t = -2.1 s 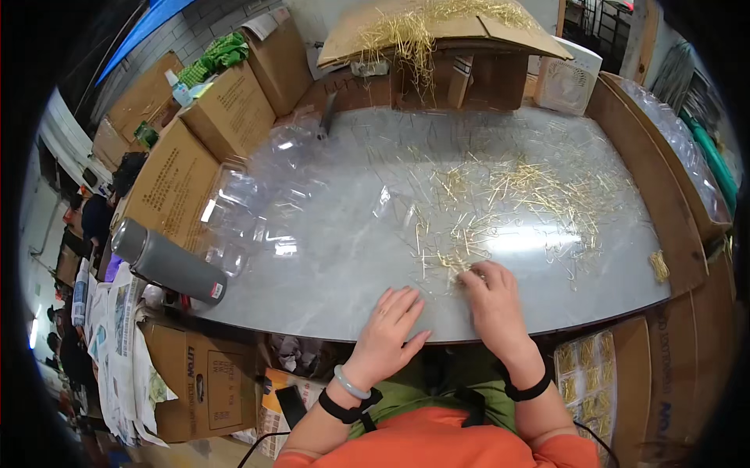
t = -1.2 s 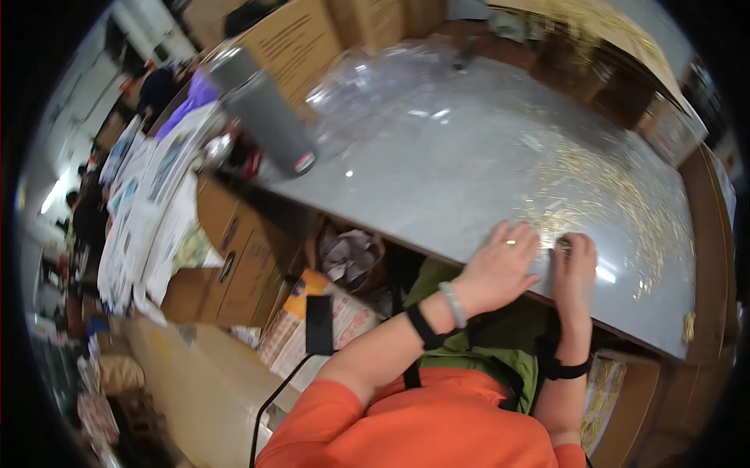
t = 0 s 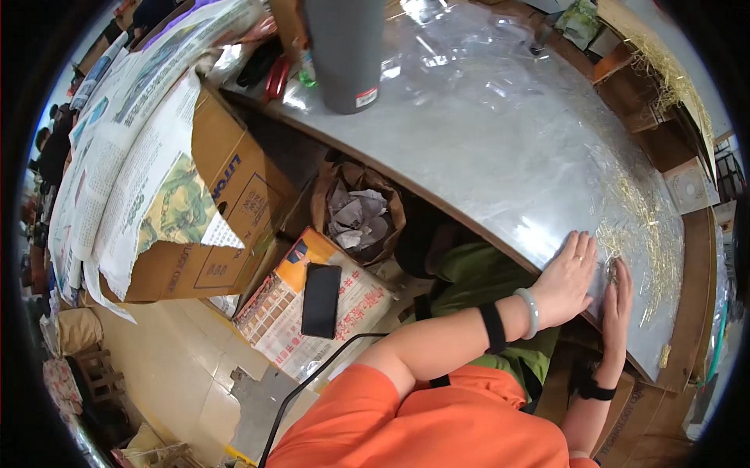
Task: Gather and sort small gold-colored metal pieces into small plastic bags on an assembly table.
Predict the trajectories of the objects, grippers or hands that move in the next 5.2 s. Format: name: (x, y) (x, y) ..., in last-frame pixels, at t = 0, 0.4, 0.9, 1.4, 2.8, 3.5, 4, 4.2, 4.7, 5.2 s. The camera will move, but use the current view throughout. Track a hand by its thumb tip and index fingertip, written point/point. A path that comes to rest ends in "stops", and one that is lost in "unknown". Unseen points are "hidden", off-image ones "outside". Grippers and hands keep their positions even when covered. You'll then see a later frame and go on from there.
bunch of gold metal hooks: (607, 255) (600, 266) (576, 266) (582, 262) (581, 279) (587, 274) (572, 267) (569, 269) (583, 272) (589, 279)
left hand: (589, 297)/(592, 247) (571, 294)/(583, 245) (561, 292)/(580, 244) (570, 304)/(580, 235) (571, 288)/(592, 252) (561, 291)/(590, 254) (544, 273)/(552, 240) (557, 274)/(571, 242) (566, 288)/(589, 246) (567, 292)/(596, 252)
right hand: (608, 286)/(615, 263) (601, 290)/(613, 272) (577, 296)/(585, 274) (584, 288)/(599, 266) (591, 277)/(593, 259) (581, 292)/(607, 261) (573, 289)/(592, 258) (570, 289)/(583, 260) (580, 291)/(600, 259) (591, 302)/(618, 262)

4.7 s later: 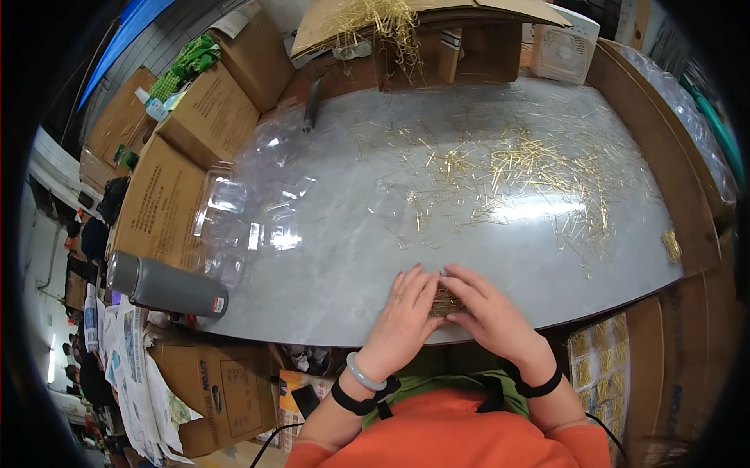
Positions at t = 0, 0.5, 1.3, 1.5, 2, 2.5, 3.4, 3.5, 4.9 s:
left hand: (444, 322)/(435, 274) (448, 325)/(445, 274) (444, 322)/(443, 276) (448, 324)/(443, 273) (432, 332)/(420, 271) (419, 319)/(420, 294) (433, 333)/(427, 292) (432, 334)/(426, 293) (441, 312)/(423, 259)
right hand: (455, 319)/(451, 280) (478, 319)/(469, 270) (454, 319)/(450, 274) (463, 317)/(461, 284) (449, 326)/(458, 274) (445, 327)/(440, 293) (447, 325)/(438, 288) (447, 324)/(439, 288) (469, 310)/(451, 282)

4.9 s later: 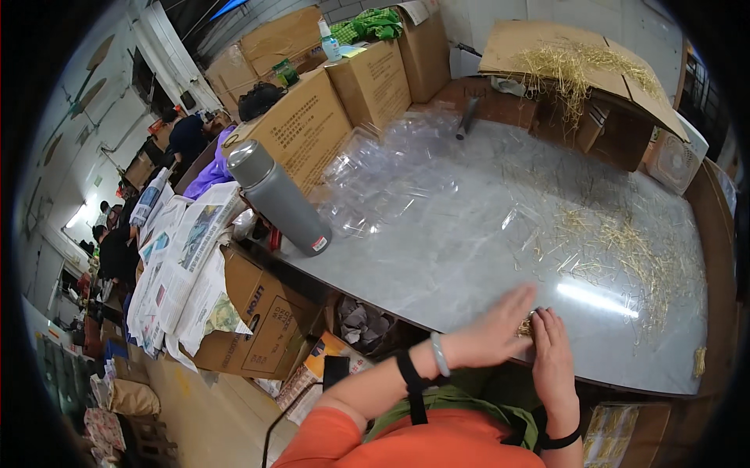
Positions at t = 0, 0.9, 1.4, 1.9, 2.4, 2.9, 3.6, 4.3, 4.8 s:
bunch of gold metal hooks: (526, 328) (539, 318) (541, 319) (538, 325) (541, 327) (529, 335) (522, 330) (533, 326) (544, 335)
clear plastic tray: hidden hidden (501, 281) (488, 288) (504, 333) (497, 376) (521, 337) (530, 329) (546, 339)
cluster of clear plastic trays: (349, 175) (390, 190) (426, 249) (414, 243) stops
left hand: (521, 335)/(528, 284) (414, 202)/(398, 179) (452, 217)/(433, 188) (490, 278)/(485, 288) (498, 324)/(494, 331) (487, 375)/(493, 355) (510, 337)/(517, 308) (524, 337)/(532, 299) (527, 344)/(537, 317)
right hand: (541, 344)/(538, 313) (557, 330)/(555, 311) (556, 331)/(557, 310) (551, 333)/(554, 310) (554, 336)/(554, 314) (544, 344)/(542, 322) (536, 345)/(538, 323) (538, 334)/(560, 301) (551, 352)/(573, 325)

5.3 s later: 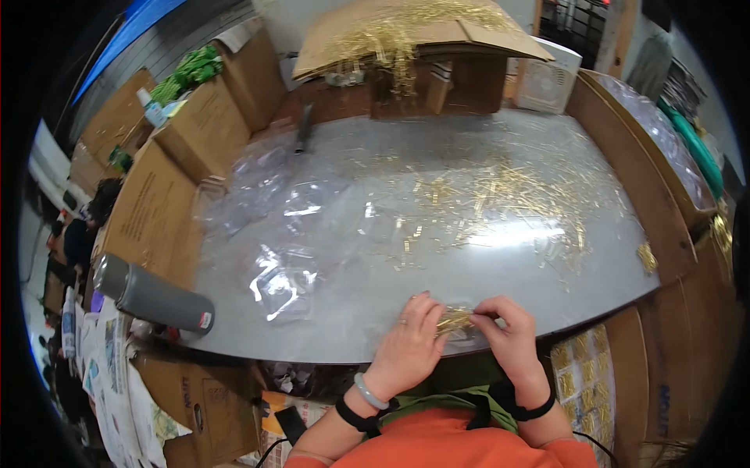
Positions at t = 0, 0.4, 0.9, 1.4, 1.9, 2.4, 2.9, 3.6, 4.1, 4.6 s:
bunch of gold metal hooks: (454, 319) (453, 319) (450, 317) (452, 314) (453, 313) (438, 322) (445, 319) (440, 322) (439, 326) (436, 328)
clear plastic tray: (457, 324) (456, 323) (453, 321) (456, 318) (456, 315) (443, 323) (447, 323) (441, 323) stops
left hand: (443, 337)/(439, 305) (445, 337)/(444, 305) (440, 334)/(440, 302) (441, 331)/(439, 300) (442, 328)/(441, 298) (431, 335)/(432, 308) (431, 324)/(413, 301) (451, 343)/(425, 308) (447, 345)/(425, 310) (439, 347)/(423, 317)
right hand: (472, 318)/(477, 312) (477, 331)/(473, 315) (473, 319)/(471, 301) (483, 307)/(480, 292) (478, 301)/(478, 285) (462, 329)/(458, 313) (477, 314)/(479, 289) (449, 299)/(448, 285) (456, 308)/(450, 291) (458, 326)/(453, 305)

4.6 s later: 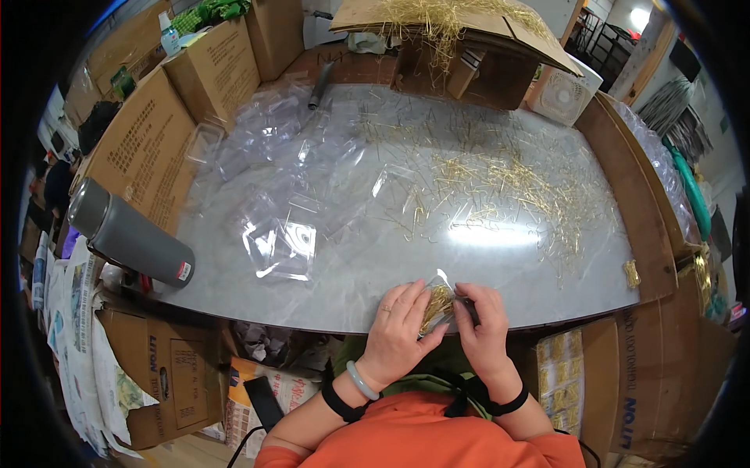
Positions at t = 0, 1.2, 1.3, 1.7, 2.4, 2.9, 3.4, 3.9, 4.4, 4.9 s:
bunch of gold metal hooks: (437, 305) (439, 313) (435, 315) (434, 313) (401, 295) (400, 287) (402, 262) stops
clear plastic tray: (438, 304) (439, 314) (435, 316) (434, 311) (401, 296) (401, 288) (401, 263) stops
bunch of gold metal hooks: hidden (458, 172) (458, 172) (458, 172) (447, 215) (456, 263) (462, 259) (466, 252) (482, 244) (467, 269)
left hand: (438, 326)/(427, 292) (431, 329)/(425, 291) (430, 332)/(424, 292) (435, 333)/(424, 300) (397, 319)/(401, 289) (384, 311)/(378, 284) (433, 320)/(435, 290) (432, 317)/(433, 288) (428, 319)/(434, 293) (432, 317)/(430, 270)
right hand: (459, 306)/(459, 284) (444, 322)/(447, 284) (436, 326)/(439, 288) (435, 337)/(433, 293) (441, 255)/(430, 232) (439, 291)/(453, 250) (445, 317)/(450, 277) (453, 297)/(457, 270) (460, 291)/(460, 269) (482, 303)/(481, 282)

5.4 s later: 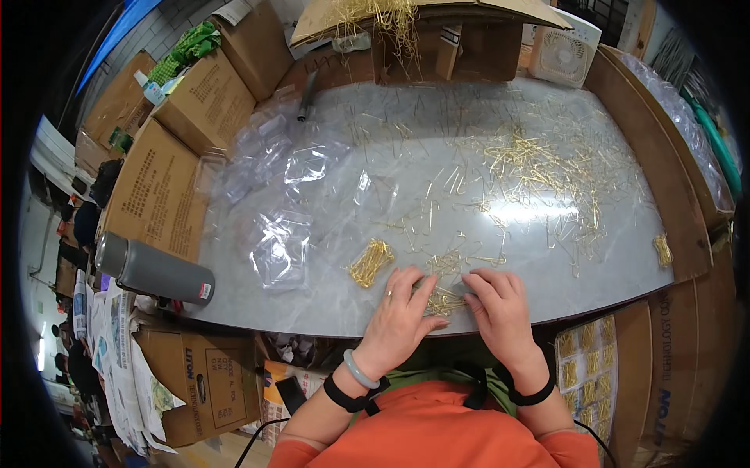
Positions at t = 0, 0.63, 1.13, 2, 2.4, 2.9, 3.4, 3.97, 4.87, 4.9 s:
left hand: (440, 322)/(433, 273) (445, 317)/(426, 269) (447, 318)/(424, 264) (450, 321)/(442, 267) (449, 319)/(442, 267) (451, 325)/(437, 262) (442, 327)/(430, 259) (434, 306)/(438, 264) (442, 300)/(446, 267) (443, 301)/(446, 267)
right hand: (474, 298)/(470, 277) (447, 275)/(454, 242) (452, 320)/(442, 287) (483, 303)/(484, 271) (473, 294)/(451, 251) (461, 309)/(465, 267) (440, 307)/(443, 277) (450, 310)/(451, 279) (458, 302)/(457, 274) (458, 302)/(458, 273)

